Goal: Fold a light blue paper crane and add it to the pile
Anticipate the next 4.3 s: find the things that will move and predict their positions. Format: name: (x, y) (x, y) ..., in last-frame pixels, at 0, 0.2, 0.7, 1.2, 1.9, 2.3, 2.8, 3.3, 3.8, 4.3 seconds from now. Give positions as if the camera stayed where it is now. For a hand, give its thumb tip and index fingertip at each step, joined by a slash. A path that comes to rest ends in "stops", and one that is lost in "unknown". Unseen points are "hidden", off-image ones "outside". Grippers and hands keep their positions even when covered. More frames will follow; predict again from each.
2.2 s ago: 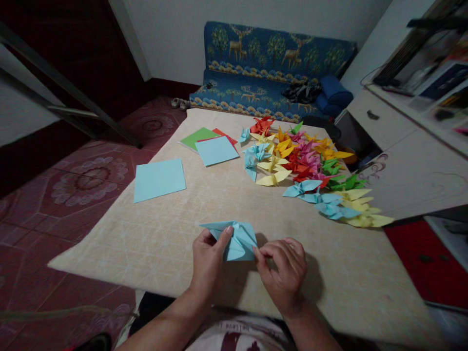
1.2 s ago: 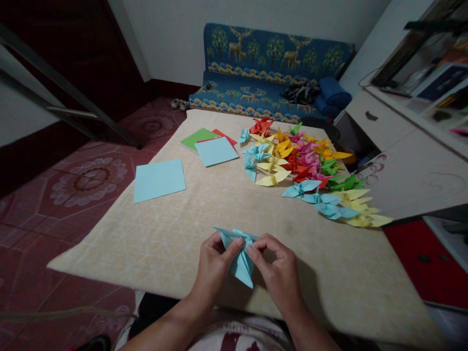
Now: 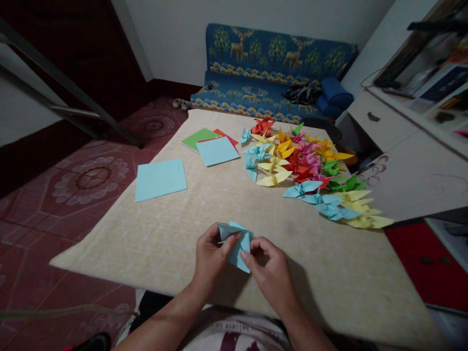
partly folded light blue paper: (238, 246) (237, 244) (242, 252) (247, 256) (242, 257) (244, 269) (254, 270) (244, 250) (247, 240) (243, 240)
left hand: (239, 234)/(235, 234) (238, 229)/(237, 236) (250, 243)/(242, 242) (252, 265)/(252, 248) (242, 236)/(236, 255) (254, 254)/(252, 259) (255, 278)/(257, 266) (242, 247)/(238, 236) (243, 248)/(236, 222) (241, 241)/(223, 214)
right hand: (244, 252)/(247, 254) (247, 247)/(251, 255) (249, 242)/(252, 240) (253, 242)/(258, 250) (252, 245)/(256, 253) (251, 242)/(255, 252) (258, 239)/(261, 249) (259, 242)/(264, 250) (258, 241)/(259, 245) (255, 243)/(256, 254)

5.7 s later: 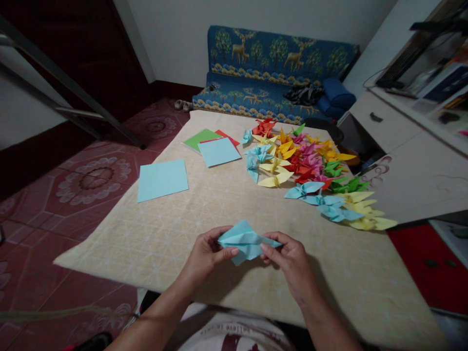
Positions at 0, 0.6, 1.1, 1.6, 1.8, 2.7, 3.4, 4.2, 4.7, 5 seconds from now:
partly folded light blue paper: (245, 242) (253, 235) (247, 239) (246, 240) (245, 243) (244, 241) (243, 244) (250, 240) (244, 246) (242, 250)
left hand: (241, 251)/(236, 232) (230, 242)/(218, 241) (234, 238)/(230, 245) (230, 242)/(221, 229) (228, 244)/(224, 239) (221, 237)/(223, 236) (239, 251)/(235, 248) (216, 234)/(212, 246) (241, 252)/(242, 238) (245, 250)/(244, 249)
right hand: (259, 244)/(260, 240) (267, 243)/(267, 240) (261, 250)/(262, 245) (262, 247)/(263, 243) (261, 247)/(261, 245) (259, 249)/(259, 245) (259, 251)/(260, 247) (267, 246)/(267, 243) (264, 251)/(260, 251) (259, 255)/(255, 255)

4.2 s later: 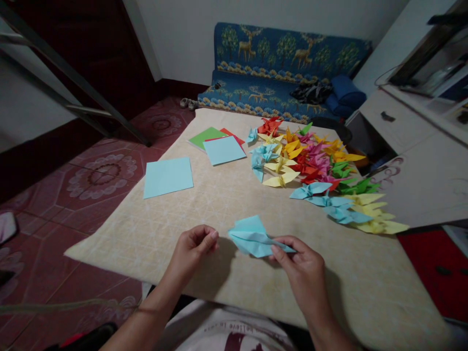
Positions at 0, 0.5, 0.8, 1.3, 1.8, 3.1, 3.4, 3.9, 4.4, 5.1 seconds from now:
partly folded light blue paper: (254, 239) (249, 245) (246, 249) (249, 253) (248, 258) (249, 262) (249, 266) (246, 236) (238, 238) (238, 238)
left hand: (220, 232)/(216, 244) (245, 251)/(247, 237) (250, 249)/(248, 248) (253, 259)/(245, 254) (251, 259)/(249, 263) (255, 262)/(254, 265) (250, 254)/(251, 258) (235, 239)/(248, 239) (232, 267)/(248, 247) (233, 266)/(248, 251)
right hand: (271, 246)/(272, 243) (268, 250)/(265, 251) (264, 255)/(260, 255) (267, 250)/(265, 254) (257, 255)/(258, 263) (261, 257)/(261, 266) (262, 249)/(263, 262) (272, 236)/(260, 238) (234, 261)/(234, 234) (219, 293)/(241, 240)

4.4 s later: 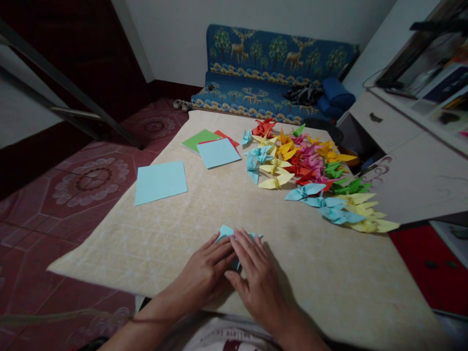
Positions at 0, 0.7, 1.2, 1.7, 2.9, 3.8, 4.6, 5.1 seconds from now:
partly folded light blue paper: (234, 244) (234, 242) (231, 247) (230, 250) (244, 246) (239, 236) (238, 241) (239, 241)
left hand: (229, 274)/(245, 252) (229, 273)/(244, 256) (223, 289)/(241, 272) (217, 300)/(234, 290) (247, 242)/(240, 224) (231, 258)/(236, 253) (224, 254)/(229, 253) (220, 252)/(227, 252)
right hand: (231, 268)/(230, 239) (216, 301)/(237, 245) (243, 272)/(256, 238) (242, 249)/(246, 244) (252, 238)/(252, 244) (260, 246)/(251, 247) (250, 248)/(250, 253) (253, 255)/(250, 256)

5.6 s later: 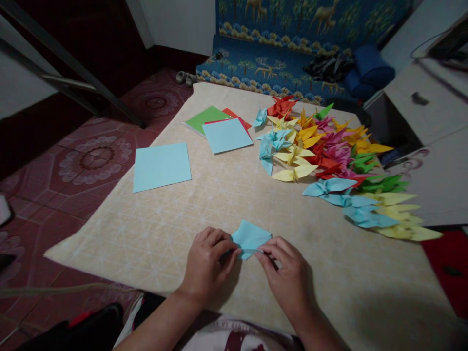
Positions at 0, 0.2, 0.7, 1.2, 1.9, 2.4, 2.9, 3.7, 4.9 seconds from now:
left hand: (238, 249)/(239, 250) (237, 249)/(238, 250) (236, 248)/(235, 250) (236, 247)/(235, 249) (235, 248)/(235, 250) (235, 247)/(235, 250) (236, 248)/(234, 251) (228, 246)/(227, 249) (234, 254)/(242, 251)
right hand: (259, 252)/(258, 254) (261, 248)/(260, 253) (262, 243)/(261, 250) (263, 248)/(263, 253) (272, 239)/(274, 230) (271, 241)/(268, 244) (262, 241)/(263, 248) (262, 242)/(263, 248) (263, 244)/(265, 251)

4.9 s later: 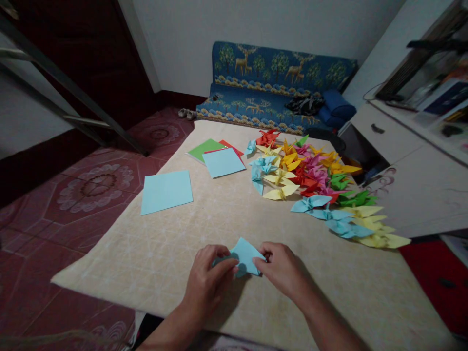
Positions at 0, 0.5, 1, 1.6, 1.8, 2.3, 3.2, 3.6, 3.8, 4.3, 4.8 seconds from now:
partly folded light blue paper: (244, 257) (250, 247) (245, 270) (246, 265) (246, 264) (246, 260) (246, 260) (246, 261) (246, 260) (246, 260) (241, 260)
left hand: (232, 268)/(239, 264) (244, 236)/(243, 255) (256, 262)/(252, 259) (248, 290)/(247, 269) (246, 289)/(245, 275) (237, 271)/(243, 270) (235, 263)/(237, 263) (235, 263)/(237, 264) (235, 263)/(237, 264) (234, 262)/(236, 266) (242, 304)/(256, 289)
right hand: (258, 258)/(260, 265) (260, 264)/(258, 272) (273, 270)/(265, 268) (272, 272)/(256, 260) (267, 273)/(256, 259) (262, 267)/(255, 260) (257, 259)/(257, 263) (257, 260)/(257, 263) (257, 258)/(257, 262) (254, 259)/(258, 262) (253, 257)/(258, 262)

